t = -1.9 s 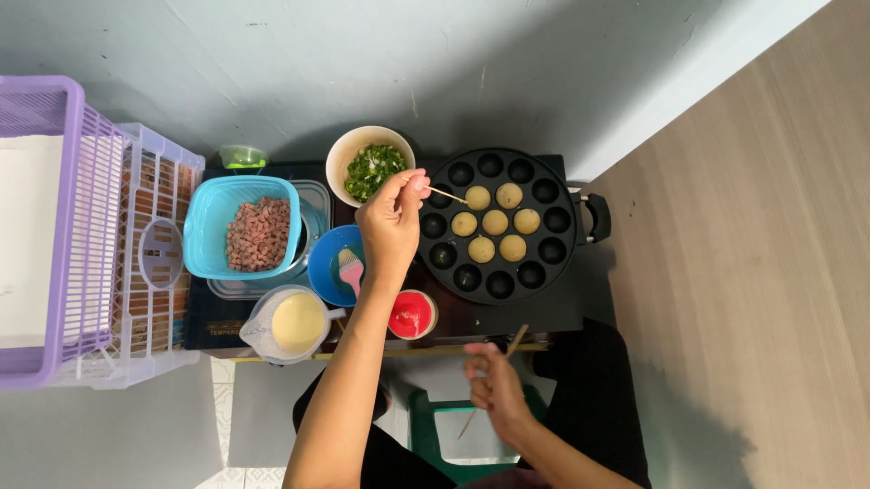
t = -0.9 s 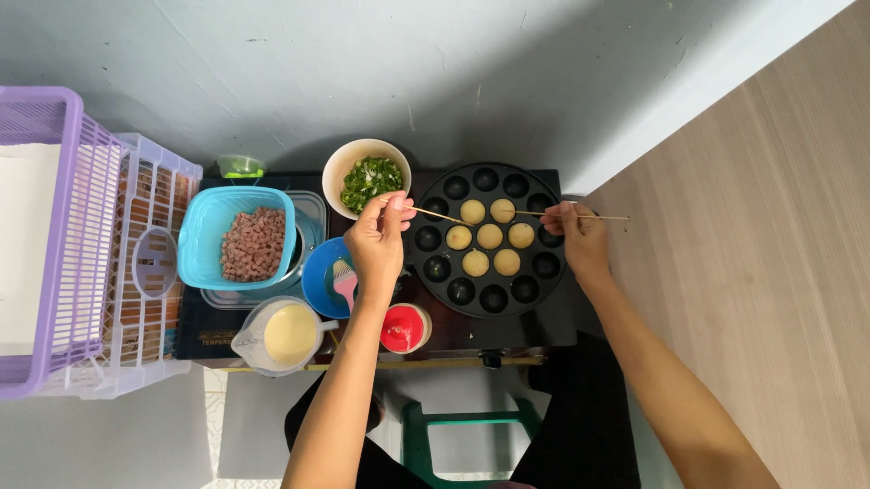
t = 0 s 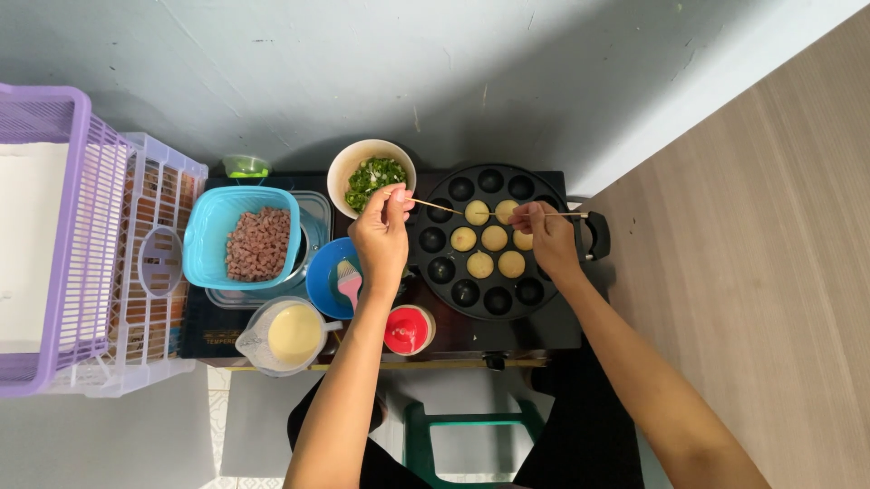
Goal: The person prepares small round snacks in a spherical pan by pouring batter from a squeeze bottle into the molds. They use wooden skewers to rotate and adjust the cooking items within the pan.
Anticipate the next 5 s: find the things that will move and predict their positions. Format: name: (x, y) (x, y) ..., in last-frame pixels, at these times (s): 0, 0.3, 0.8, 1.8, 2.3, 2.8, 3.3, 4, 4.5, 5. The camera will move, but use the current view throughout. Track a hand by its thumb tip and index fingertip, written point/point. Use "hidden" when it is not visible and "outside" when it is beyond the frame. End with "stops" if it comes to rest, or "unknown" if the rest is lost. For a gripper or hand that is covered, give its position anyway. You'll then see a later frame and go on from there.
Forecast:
wooden skewer: (431, 205) (428, 205) (431, 208) (433, 223) (433, 279) (433, 347) (425, 348) (420, 348) (414, 343) (422, 342)
wooden skewer: (533, 215) (534, 214) (534, 214) (535, 256) (564, 276) (566, 281) (548, 290) (565, 284) (546, 296) (514, 306)
left hand: (396, 191)/(402, 189) (395, 191)/(402, 188) (397, 194)/(403, 190) (405, 213)/(411, 208) (383, 301)/(392, 283) (381, 396)/(390, 370) (377, 393)/(385, 366) (366, 397)/(373, 369) (363, 387)/(368, 363) (384, 372)/(391, 350)
right hand: (535, 203)/(515, 214) (530, 203)/(512, 213) (535, 202)/(517, 212) (520, 246)/(511, 262) (559, 262)/(544, 277) (566, 274)/(546, 280) (540, 280)/(521, 283) (570, 276)/(551, 280) (544, 285)/(526, 292) (504, 301)/(495, 305)

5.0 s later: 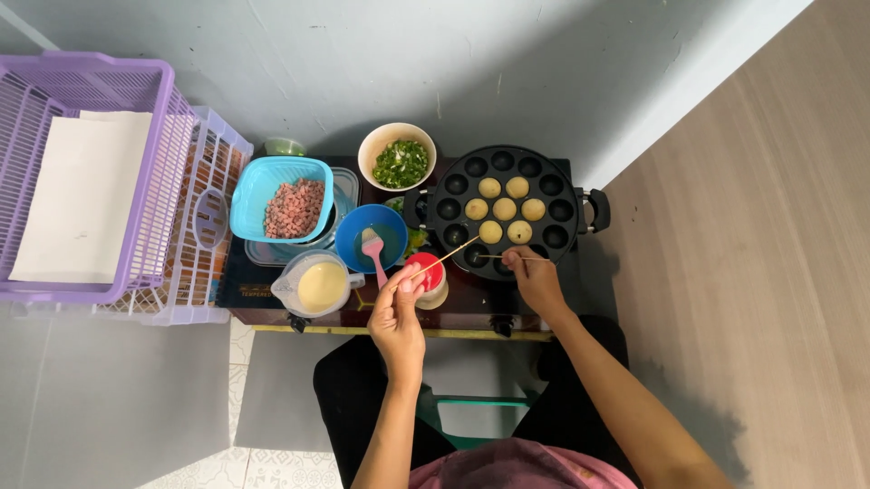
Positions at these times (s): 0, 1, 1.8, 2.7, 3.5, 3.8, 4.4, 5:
wooden skewer: (439, 261) (428, 252) (423, 251) (423, 241) stops
wooden skewer: (521, 258) (490, 253) (488, 254) (499, 248) (508, 248) (517, 240) (513, 239) (521, 236)
left hand: (406, 283)/(413, 267) (399, 273)/(406, 257) (394, 274)/(400, 258) (396, 258)/(403, 244) stops
right hand: (512, 252)/(504, 258) (488, 253)/(477, 247) (486, 256)/(476, 247) (498, 247)/(487, 241) (507, 242)/(495, 240) (517, 235)/(504, 232) (517, 235)/(501, 234) (523, 232)/(507, 232)

